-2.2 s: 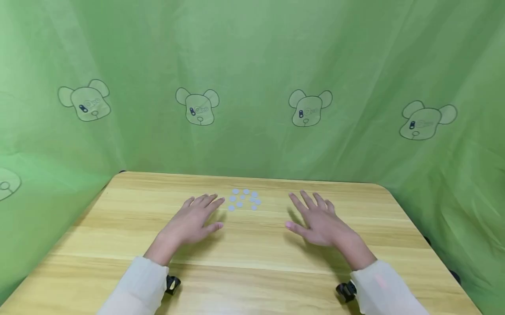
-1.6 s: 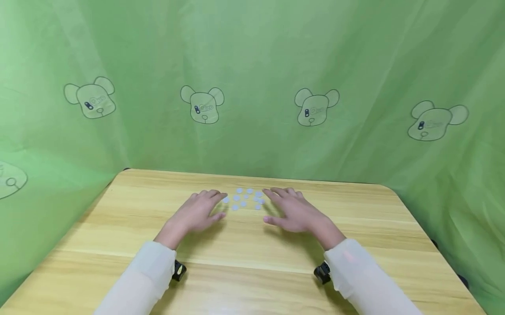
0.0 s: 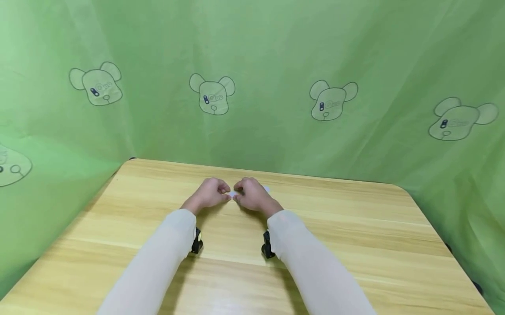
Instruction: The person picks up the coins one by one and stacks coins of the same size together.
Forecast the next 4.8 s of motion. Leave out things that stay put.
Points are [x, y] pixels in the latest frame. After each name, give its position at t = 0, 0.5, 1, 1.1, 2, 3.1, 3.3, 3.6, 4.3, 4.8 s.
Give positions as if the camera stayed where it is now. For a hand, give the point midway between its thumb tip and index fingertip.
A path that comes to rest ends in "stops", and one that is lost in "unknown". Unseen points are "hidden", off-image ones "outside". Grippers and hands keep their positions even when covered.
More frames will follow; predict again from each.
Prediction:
silver coin: [233, 193] [232, 193] [232, 194] [232, 194] [233, 195] [233, 193] [234, 192] [237, 193] [249, 202] [257, 220]
left hand: [243, 194] [243, 194] [243, 195] [243, 195] [243, 195] [242, 193] [243, 191] [247, 191] [258, 199] [266, 218]
right hand: [246, 192] [246, 193] [246, 194] [246, 194] [246, 194] [248, 190] [248, 190] [252, 190] [264, 199] [273, 220]

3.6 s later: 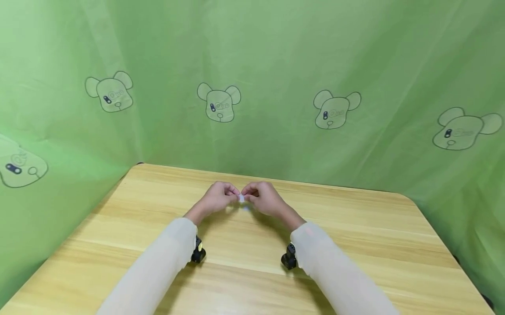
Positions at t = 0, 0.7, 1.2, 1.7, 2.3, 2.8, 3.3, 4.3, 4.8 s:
silver coin: [241, 199] [253, 207] [261, 225] [270, 248] [271, 260] [270, 262] [277, 261] [289, 245] [289, 244]
left hand: [251, 197] [262, 205] [270, 223] [278, 246] [279, 256] [278, 262] [284, 262] [297, 246] [295, 246]
right hand: [256, 196] [268, 205] [276, 225] [284, 248] [285, 260] [286, 262] [291, 262] [304, 245] [304, 245]

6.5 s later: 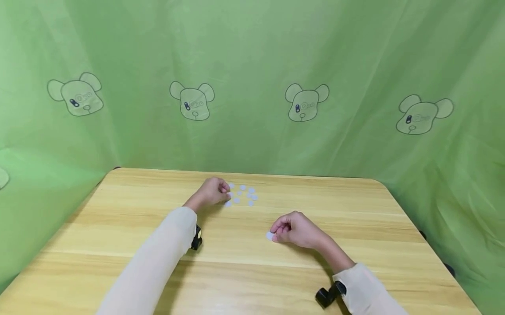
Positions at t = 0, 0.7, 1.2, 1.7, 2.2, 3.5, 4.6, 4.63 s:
silver coin: [229, 195] [229, 195] [229, 193] [228, 193] [229, 193] [244, 212] [261, 236] [262, 237]
left hand: [243, 194] [242, 195] [243, 194] [242, 191] [241, 190] [255, 208] [273, 232] [273, 233]

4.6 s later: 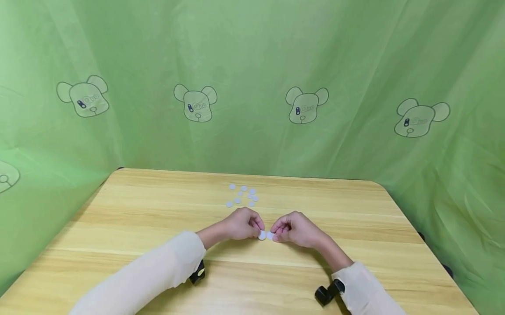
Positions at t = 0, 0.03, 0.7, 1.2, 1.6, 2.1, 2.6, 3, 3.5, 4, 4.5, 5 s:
left hand: [273, 232] [274, 232] [278, 232] [277, 231] [277, 236] [279, 235] [279, 235] [278, 234] [266, 219] [249, 195] [243, 189] [245, 186]

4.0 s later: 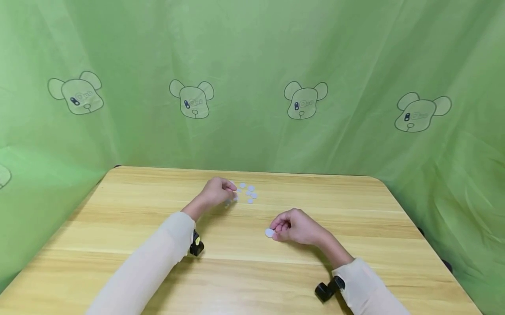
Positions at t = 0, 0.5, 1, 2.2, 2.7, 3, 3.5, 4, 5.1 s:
silver coin: [231, 184] [231, 184] [231, 184] [232, 183] [231, 182] [231, 183] [229, 181] [237, 183] [252, 209]
left hand: [248, 192] [241, 186] [244, 183] [245, 184] [245, 183] [244, 183] [242, 180] [248, 181] [264, 206]

